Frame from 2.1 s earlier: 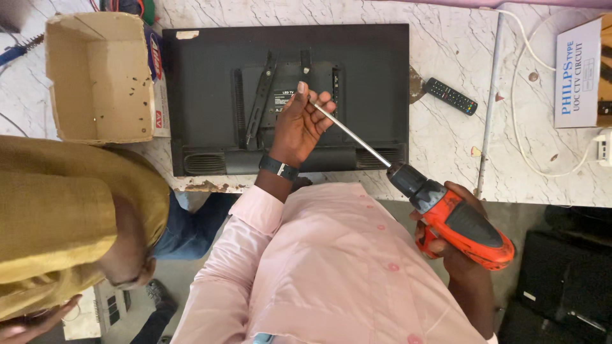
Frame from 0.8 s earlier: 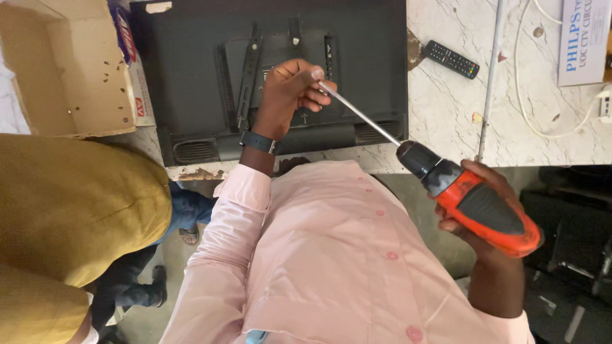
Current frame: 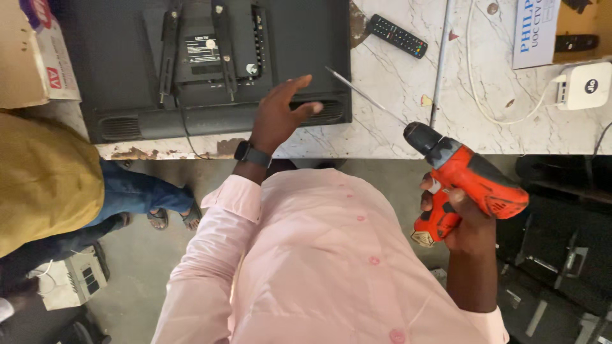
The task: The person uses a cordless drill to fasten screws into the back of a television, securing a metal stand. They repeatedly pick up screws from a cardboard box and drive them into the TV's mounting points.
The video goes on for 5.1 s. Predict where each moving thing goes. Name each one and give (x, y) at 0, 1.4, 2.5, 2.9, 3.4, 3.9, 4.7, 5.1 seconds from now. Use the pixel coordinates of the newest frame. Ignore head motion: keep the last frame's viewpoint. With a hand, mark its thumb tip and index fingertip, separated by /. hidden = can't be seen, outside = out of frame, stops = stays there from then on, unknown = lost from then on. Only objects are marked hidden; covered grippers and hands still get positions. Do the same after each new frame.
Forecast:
orange and black cordless drill: (469, 177) (412, 97) (392, 82) (403, 89) (428, 85) (438, 100) (386, 88) (302, 46)
left hand: (319, 107)/(310, 76) (325, 108)/(329, 74) (318, 110)/(323, 79) (328, 123)/(333, 92) (338, 123)/(349, 100) (352, 126)/(360, 99) (312, 107)/(322, 94) outside
right hand: (456, 195)/(444, 164) (391, 119)/(410, 74) (373, 108)/(384, 64) (392, 122)/(393, 76) (423, 122)/(423, 94) (434, 139)/(428, 100) (380, 124)/(378, 81) (258, 75)/(269, 39)

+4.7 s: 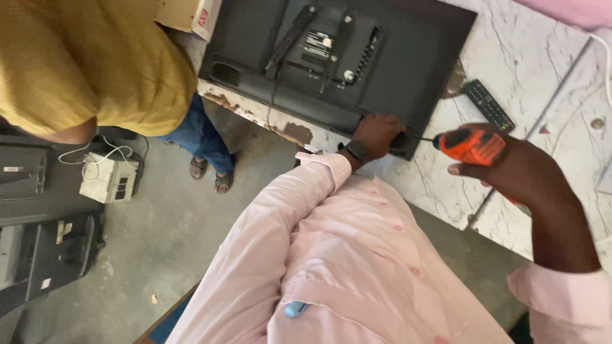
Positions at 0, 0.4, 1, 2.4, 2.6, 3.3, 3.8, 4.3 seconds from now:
orange and black cordless drill: (471, 146) (417, 81) (376, 99) (352, 179) (347, 187) (367, 157) (405, 156) (394, 139)
left hand: (391, 137)/(405, 130) outside outside outside outside outside outside outside
right hand: (451, 173)/(465, 138) (366, 89)/(389, 66) (341, 108)/(367, 98) (331, 178)/(354, 170) (325, 183)/(342, 176) (338, 156)/(353, 153) (378, 163)/(392, 145) (367, 146)/(384, 120)

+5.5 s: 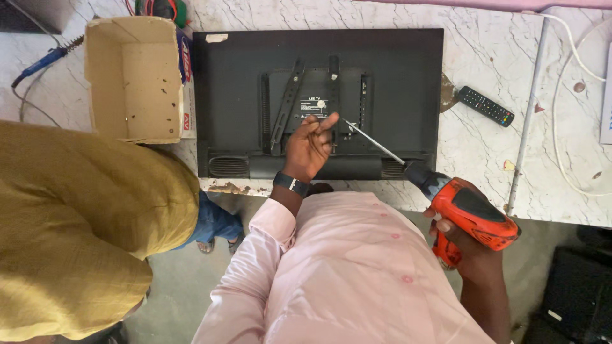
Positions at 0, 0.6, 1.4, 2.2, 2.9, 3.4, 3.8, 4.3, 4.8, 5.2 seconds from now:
orange and black cordless drill: (467, 210) (472, 199) (468, 214) (453, 214) (448, 238) (516, 197) (526, 177) (488, 148) (454, 146) (448, 151)
small metal screw: hidden hidden hidden (288, 125) (307, 119) (340, 110) (384, 84) (371, 100) (352, 107) (337, 112)
left hand: (314, 124)/(314, 120) (304, 119)/(316, 106) (272, 104)/(284, 121) (280, 105)/(282, 127) (301, 104)/(304, 121) (331, 100)/(331, 115) (361, 111)/(356, 98) (347, 120)/(352, 91) (344, 120)/(350, 89) (342, 111)/(341, 104)
right hand: (438, 221)/(447, 190) (445, 212)/(448, 185) (436, 234)/(445, 181) (421, 227)/(436, 169) (442, 234)/(443, 197) (521, 214)/(481, 189) (520, 185)/(496, 165) (463, 164)/(464, 138) (430, 165)/(434, 131) (424, 173)/(425, 140)

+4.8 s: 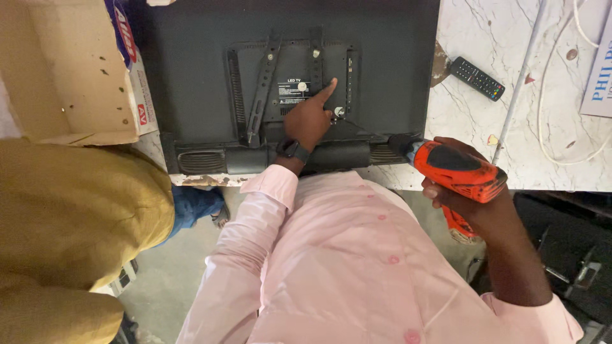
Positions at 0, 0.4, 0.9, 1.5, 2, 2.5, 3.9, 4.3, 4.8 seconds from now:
orange and black cordless drill: (455, 169) (449, 176) (481, 199) (502, 206) (492, 237) (525, 221) (437, 204) (409, 192) (410, 166)
small metal screw: (342, 116) (325, 122) (322, 120) (323, 126) (329, 137) (329, 149) (333, 149) hidden hidden
left hand: (329, 114)/(335, 78) (328, 107)/(326, 98) (312, 105)/(323, 131) (316, 113)/(317, 134) (327, 122)/(318, 140) (329, 139)/(321, 152) (306, 139)/(303, 154) (306, 143)/(307, 150) (286, 154)/(285, 148)
right hand: (428, 190)/(434, 147) (422, 200)/(424, 159) (450, 223)/(453, 171) (476, 226)/(468, 196) (467, 253)/(479, 197) (525, 250)/(481, 205) (410, 222)/(422, 177) (389, 221)/(399, 164) (390, 206)/(389, 158)

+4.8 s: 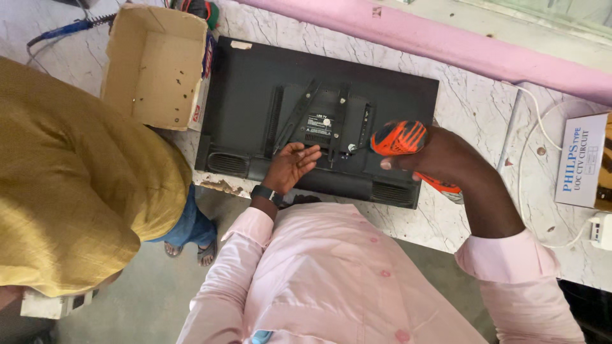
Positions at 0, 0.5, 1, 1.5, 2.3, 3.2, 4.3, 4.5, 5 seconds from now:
orange and black cordless drill: (402, 140) (410, 153) (416, 158) (434, 171) (495, 253) (496, 238) (462, 240) (460, 243) (463, 237)
left hand: (305, 147)/(305, 143) (305, 145)/(305, 151) (308, 150)/(308, 154) (323, 157)/(330, 158) (373, 157)/(368, 154) (354, 140)/(359, 129) (312, 120)/(317, 133) (314, 121)/(317, 131) (319, 122)/(324, 132)
right hand: (383, 167)/(387, 139) (391, 177)/(396, 148) (397, 181)/(401, 149) (414, 191)/(420, 156) (471, 259)/(478, 240) (473, 246)/(478, 216) (440, 263)/(447, 203) (438, 263)/(445, 204) (442, 258)/(447, 203)

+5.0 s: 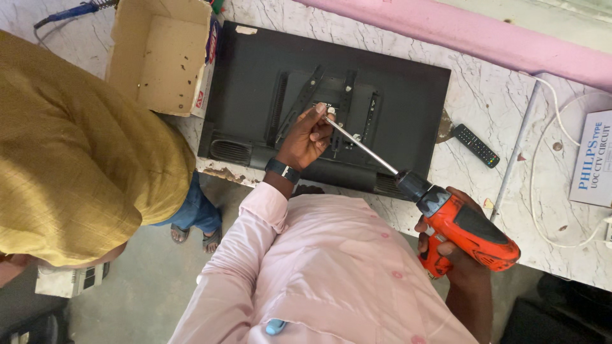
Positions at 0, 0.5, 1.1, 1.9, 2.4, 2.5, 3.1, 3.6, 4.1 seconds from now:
orange and black cordless drill: (465, 226) (450, 241) (490, 154) (473, 60) (462, 57) (456, 48) (439, 22) stops
small metal screw: (325, 118) (336, 120) (354, 90) (376, 40) (376, 42) (375, 39) hidden hidden hidden
left hand: (320, 105)/(325, 116) (333, 107)/(332, 119) (349, 80)/(354, 87) (337, 124)/(336, 137) (335, 133)/(338, 138) (335, 135)/(339, 137) (344, 110)/(353, 102) (364, 112)/(361, 81) (367, 111)/(363, 79)
right hand: (441, 248)/(449, 192) (436, 251)/(444, 205) (487, 167)/(464, 153) (449, 77)/(453, 65) (440, 73)/(447, 50) (435, 67)/(439, 40) (422, 46)/(421, 20) stops

